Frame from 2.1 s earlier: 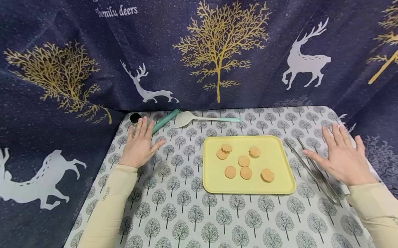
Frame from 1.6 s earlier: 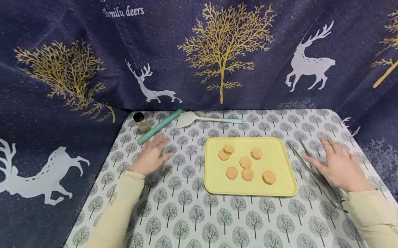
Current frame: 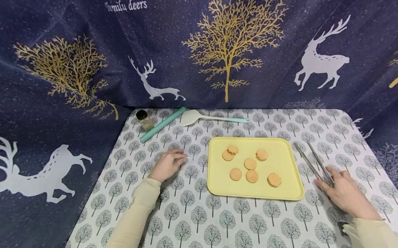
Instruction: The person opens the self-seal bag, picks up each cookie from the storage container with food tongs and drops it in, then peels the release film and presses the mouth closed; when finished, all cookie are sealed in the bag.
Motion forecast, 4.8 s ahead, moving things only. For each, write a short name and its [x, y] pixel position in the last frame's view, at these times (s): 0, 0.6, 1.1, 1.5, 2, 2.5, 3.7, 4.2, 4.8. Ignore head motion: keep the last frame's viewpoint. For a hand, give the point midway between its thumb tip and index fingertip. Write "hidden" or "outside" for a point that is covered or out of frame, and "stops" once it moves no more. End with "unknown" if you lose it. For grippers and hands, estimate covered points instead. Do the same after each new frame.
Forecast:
metal food tongs: [319, 174] [319, 172] [323, 160] [294, 157] [268, 163] [262, 163] [259, 164] [262, 160] [266, 149]
clear self-seal bag: [189, 147] [189, 147] [190, 146] [192, 144] [192, 138] [192, 134] [192, 129] [187, 128] [192, 137]
round cookie: [233, 149] [233, 149] [233, 149] [233, 149] [233, 149] [233, 149] [232, 149] [232, 142] [232, 125]
left hand: [185, 158] [184, 156] [183, 153] [182, 151] [180, 145] [183, 138] [183, 129] [182, 130] [187, 137]
right hand: [323, 174] [327, 177] [331, 166] [302, 164] [277, 168] [270, 167] [268, 168] [271, 165] [275, 159]

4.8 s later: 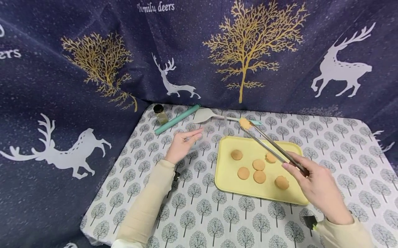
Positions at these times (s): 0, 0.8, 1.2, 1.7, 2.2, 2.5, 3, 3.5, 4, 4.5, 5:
metal food tongs: [277, 149] [257, 153] [252, 154] [246, 153] [238, 152] [233, 152] [228, 151] [226, 152] [247, 156] [277, 156] [267, 164]
clear self-seal bag: [206, 133] [210, 135] [211, 136] [212, 138] [211, 139] [209, 140] [206, 141] [207, 144] stops
round cookie: [245, 124] [226, 134] [222, 137] [215, 139] [211, 143] [209, 144] [205, 146] [204, 153] stops
left hand: [201, 132] [204, 136] [206, 137] [208, 139] [208, 139] [209, 139] [208, 141] [207, 141] [204, 139] stops
right hand: [285, 160] [269, 162] [265, 162] [256, 159] [248, 158] [243, 158] [238, 157] [235, 157] [257, 162] [286, 163] [276, 168]

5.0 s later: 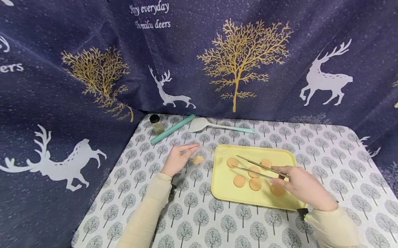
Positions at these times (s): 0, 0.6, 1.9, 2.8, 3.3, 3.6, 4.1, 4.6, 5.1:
metal food tongs: [261, 170] [257, 170] [248, 163] [223, 160] [216, 160] [214, 161] [212, 160] [219, 161] [257, 163]
round cookie: [233, 163] [233, 163] [221, 157] [200, 157] [195, 158] [194, 159] stops
left hand: [197, 147] [198, 150] [200, 154] [201, 156] [200, 156] [200, 155] [198, 154] stops
right hand: [270, 174] [266, 175] [258, 168] [231, 163] [224, 164] [223, 164] [221, 163] [229, 164] [267, 169]

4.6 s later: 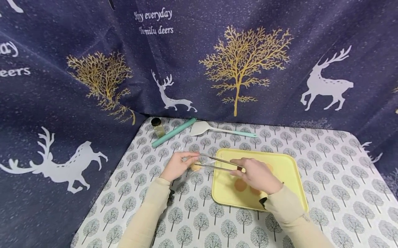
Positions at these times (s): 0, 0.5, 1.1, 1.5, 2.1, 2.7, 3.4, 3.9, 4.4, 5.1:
metal food tongs: [220, 164] [258, 167] [299, 181] [298, 183] [298, 182] [277, 177] [257, 172] [243, 168] [240, 167] [231, 164]
round cookie: [268, 167] [268, 167] [268, 167] [268, 167] [267, 168] [247, 162] [228, 159] [216, 159] [214, 158] [206, 158]
right hand: [230, 168] [268, 173] [308, 186] [306, 189] [305, 188] [288, 185] [266, 178] [251, 172] [248, 169] [239, 165]

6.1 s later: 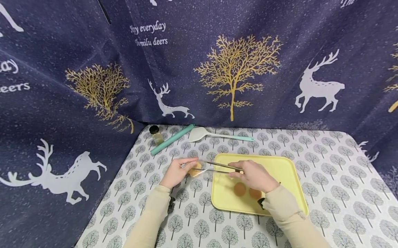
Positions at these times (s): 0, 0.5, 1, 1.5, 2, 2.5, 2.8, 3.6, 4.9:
metal food tongs: [221, 168] [240, 173] [280, 180] [314, 202] [318, 211] [314, 209] [313, 208] [314, 199] [250, 177]
round cookie: [277, 198] [277, 198] [277, 198] [277, 198] [277, 198] [277, 196] [278, 196] [278, 183] [223, 168]
right hand: [228, 171] [249, 176] [291, 186] [326, 208] [330, 219] [327, 217] [325, 219] [325, 207] [258, 181]

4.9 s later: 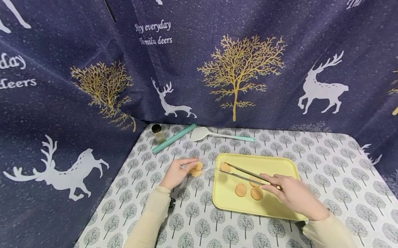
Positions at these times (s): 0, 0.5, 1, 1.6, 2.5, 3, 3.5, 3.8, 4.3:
metal food tongs: [252, 177] [240, 173] [227, 170] [220, 170] [231, 172] [271, 176] [293, 188] [292, 190] [291, 191]
round cookie: [226, 167] [214, 165] [203, 165] stops
right hand: [261, 181] [248, 176] [233, 173] [227, 173] [241, 176] [282, 182] [303, 193] [303, 197] [300, 198]

